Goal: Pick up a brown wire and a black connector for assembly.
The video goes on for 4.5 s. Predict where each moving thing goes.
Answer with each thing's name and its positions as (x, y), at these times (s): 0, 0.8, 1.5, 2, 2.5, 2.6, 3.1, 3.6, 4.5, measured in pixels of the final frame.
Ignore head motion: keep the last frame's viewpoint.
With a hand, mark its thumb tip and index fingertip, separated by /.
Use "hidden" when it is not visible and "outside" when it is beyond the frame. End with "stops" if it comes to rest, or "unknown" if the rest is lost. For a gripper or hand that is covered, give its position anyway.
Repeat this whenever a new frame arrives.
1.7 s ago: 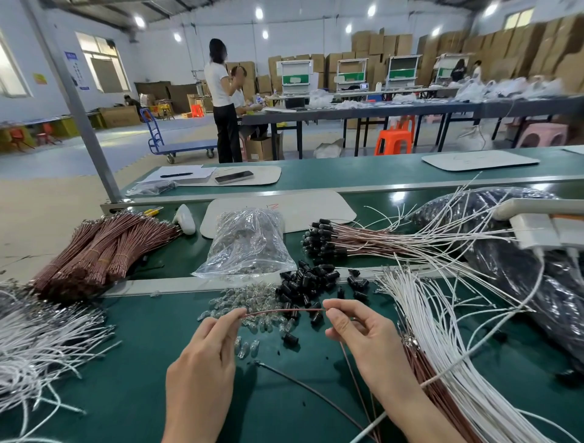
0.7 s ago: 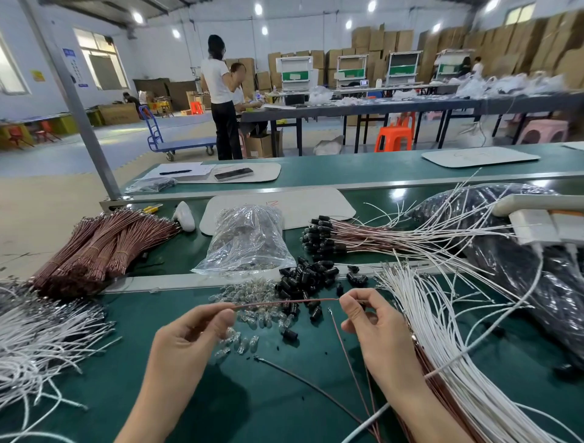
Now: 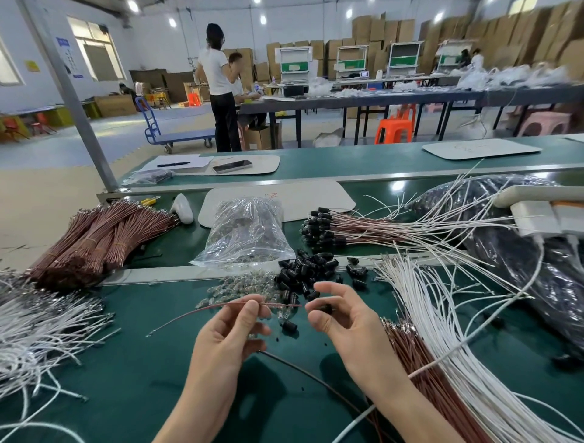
brown wire: (224, 305) (211, 306) (247, 312) (230, 308) (226, 308) (227, 309) (228, 310) (235, 310) (229, 321)
black connector: (326, 309) (313, 307) (296, 317) (304, 308) (308, 305) (303, 307) (306, 306) (294, 311) (282, 314)
left hand: (254, 308)/(264, 301) (252, 307)/(263, 300) (276, 317)/(282, 305) (261, 313)/(270, 301) (257, 311)/(265, 299) (261, 312)/(268, 300) (260, 312)/(268, 301) (263, 313)/(273, 305) (272, 314)/(280, 304)
right hand: (307, 313)/(310, 292) (317, 319)/(299, 298) (301, 316)/(298, 294) (311, 311)/(304, 292) (315, 308)/(307, 291) (312, 310)/(304, 292) (312, 307)/(306, 290) (307, 310)/(302, 295) (304, 313)/(299, 308)

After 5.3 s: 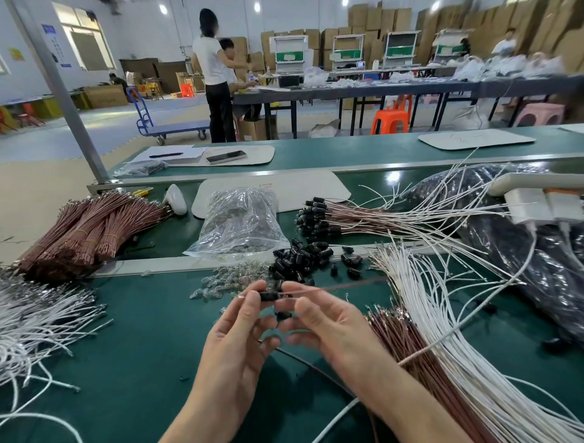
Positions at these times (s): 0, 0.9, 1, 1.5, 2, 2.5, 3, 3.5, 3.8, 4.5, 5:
brown wire: (318, 289) (424, 272) (436, 270) (493, 261) (375, 271) (365, 280) (360, 276) (393, 272) (402, 272) (404, 271) (394, 271)
black connector: (268, 296) (449, 254) (450, 253) (458, 248) (336, 280) (324, 295) (317, 294) (344, 275) (348, 270) (351, 270) (343, 274)
white wire: hidden hidden hidden (392, 220) (244, 291) (217, 303) (219, 309) (233, 307) (210, 305) (205, 305) (220, 308)
left hand: (261, 301)/(271, 286) (415, 282)/(397, 293) (411, 281)/(394, 291) (392, 216)/(395, 225) (216, 270)/(225, 275) (192, 277)/(192, 281) (288, 298)/(290, 301) (270, 292)/(279, 292) (253, 286)/(264, 286) (249, 286)/(263, 288) (266, 291)/(274, 291)
right hand: (295, 299)/(282, 286) (466, 256)/(454, 247) (467, 255)/(454, 247) (474, 248)/(460, 241) (345, 273)/(326, 270) (330, 289)/(314, 291) (325, 284)/(308, 284) (352, 276)/(342, 267) (355, 276)/(347, 258) (358, 274)/(348, 254) (349, 278)/(339, 257)

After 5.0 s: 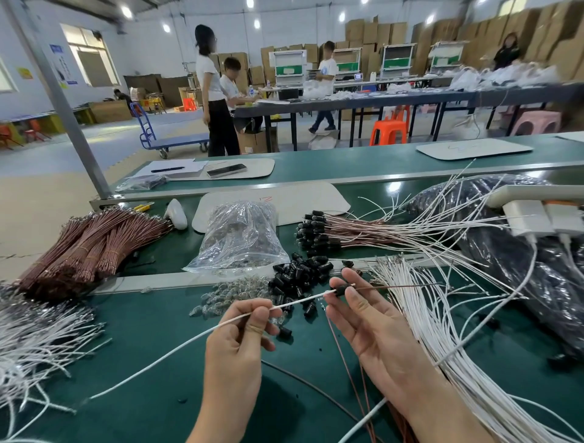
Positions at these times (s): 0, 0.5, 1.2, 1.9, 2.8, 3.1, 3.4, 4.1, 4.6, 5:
brown wire: (392, 287) (359, 302) (362, 302) (323, 293) (307, 289) (305, 288) (247, 247) (372, 312) (377, 310) (377, 319)
black connector: (341, 290) (302, 317) (296, 315) (273, 303) (244, 295) (241, 295) (201, 294) (304, 318) (312, 314) (316, 319)
white wire: (217, 327) (245, 328) (240, 323) (261, 303) (343, 278) (343, 277) (302, 263) (390, 315) (393, 310) (400, 321)
left hand: (263, 309)/(272, 309) (288, 318)/(297, 312) (285, 316)/(293, 305) (260, 307)/(267, 297) (233, 299)/(246, 295) (228, 299)/(241, 295) (196, 296)/(209, 291) (286, 317)/(297, 310) (286, 316)/(296, 317) (295, 324)/(303, 326)
right hand: (347, 295)/(337, 273) (308, 316)/(297, 301) (322, 303)/(311, 301) (383, 276)/(372, 278) (455, 259)/(445, 262) (469, 259)/(451, 260) (405, 265)/(363, 271) (312, 312)/(300, 302) (321, 306)/(308, 297) (298, 325)/(295, 309)

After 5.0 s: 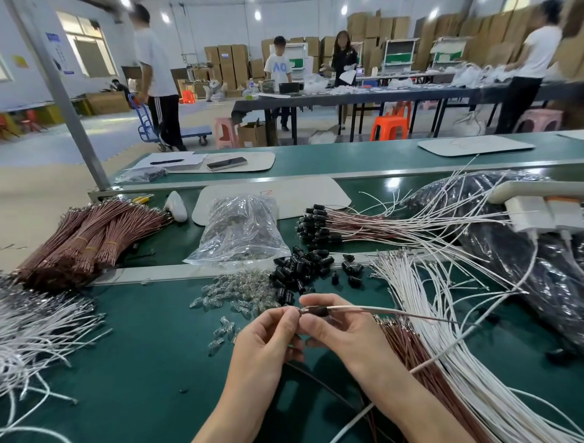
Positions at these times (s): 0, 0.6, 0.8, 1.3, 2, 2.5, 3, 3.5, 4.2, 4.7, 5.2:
brown wire: (379, 311) (388, 302) (394, 294) (395, 294) (397, 294) (340, 284) (318, 278) (326, 295) (270, 271) (258, 238) (338, 302)
black connector: (318, 311) (331, 306) (330, 308) (327, 310) (331, 310) (287, 294) (260, 286) (276, 299) (223, 279) (216, 258) (311, 306)
white wire: (401, 313) (406, 308) (406, 308) (407, 309) (408, 309) (365, 274) (345, 268) (364, 281) (311, 260) (286, 240) (379, 304)
left hand: (297, 316)/(305, 318) (296, 316)/(303, 318) (298, 319)/(303, 318) (301, 324)/(308, 324) (306, 326)/(311, 330) (265, 304)/(270, 310) (237, 296)/(244, 301) (250, 305)/(255, 311) (202, 292)/(211, 301) (204, 277)/(211, 287) (292, 315)/(295, 325)
right hand: (301, 317)/(297, 301) (308, 312)/(311, 304) (309, 313)/(309, 303) (307, 317)/(306, 300) (310, 315)/(307, 293) (396, 268)/(376, 260) (399, 271)/(393, 247) (441, 272)/(437, 249) (468, 258)/(471, 241) (349, 288)/(324, 297) (308, 314)/(295, 317)

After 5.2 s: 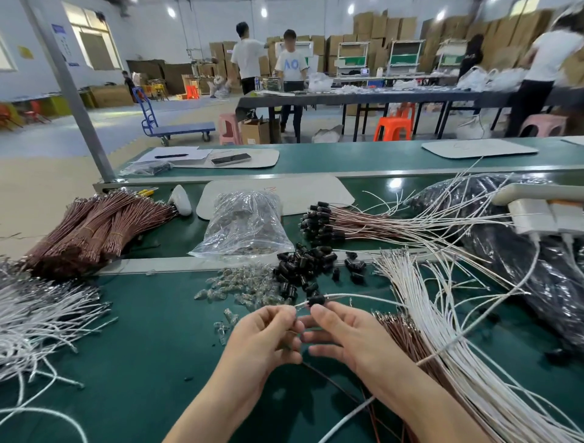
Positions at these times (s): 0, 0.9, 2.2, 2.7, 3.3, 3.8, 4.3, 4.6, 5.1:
brown wire: (342, 297) (362, 294) (378, 291) (379, 293) (377, 297) (369, 298) (366, 300) (364, 300) (361, 303)
black connector: (316, 301) (330, 301) (350, 294) (349, 294) (346, 299) (346, 300) (345, 301) (344, 302) (344, 305)
white wire: (383, 301) (391, 303) (406, 289) (407, 292) (408, 300) (405, 298) (404, 299) (400, 299) (398, 302)
small clear bulb: hidden hidden hidden (243, 300) (305, 300) (312, 306) stops
left hand: (296, 309)/(299, 319) (300, 309)/(309, 317) (247, 302)/(249, 295) (257, 301)/(257, 295) (300, 305)/(303, 293) (308, 312)/(313, 303) (307, 313)/(314, 306) (304, 315)/(311, 306) (303, 317)/(309, 307)
right hand: (313, 308)/(299, 311) (310, 305)/(314, 292) (327, 299)/(328, 283) (325, 300)/(327, 285) (325, 304)/(329, 293) (325, 304)/(331, 294) (324, 303)/(332, 297) (321, 306)/(330, 299) (321, 309)/(329, 302)

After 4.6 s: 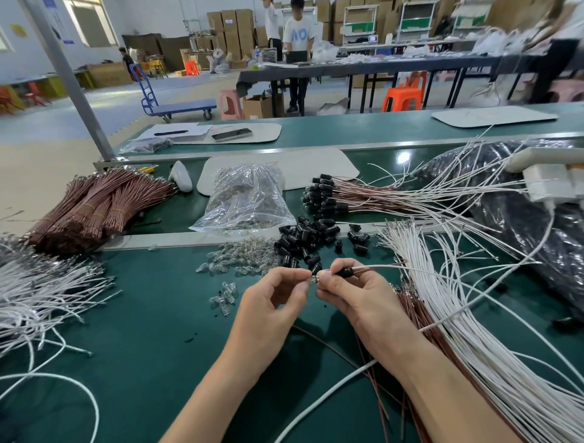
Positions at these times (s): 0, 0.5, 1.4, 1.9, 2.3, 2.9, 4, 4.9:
black connector: (345, 272) (344, 275) (344, 276) (343, 278) (345, 279) (345, 280) (336, 283) (335, 281)
white wire: (403, 268) (401, 271) (399, 275) (400, 277) (400, 277) (400, 280) (400, 287) (402, 286)
left hand: (305, 286)/(311, 277) (303, 288)/(309, 278) (303, 282)/(308, 273) (304, 285)/(310, 277) (306, 288)/(312, 279) (308, 289)/(316, 275) (307, 297)/(310, 289) (311, 299)/(309, 292)
right hand: (322, 277)/(331, 269) (321, 280)/(329, 272) (321, 280)/(326, 271) (322, 282)/(319, 270) (324, 283)/(320, 272) (322, 286)/(316, 273) (318, 294)/(314, 275) (317, 290)/(312, 277)

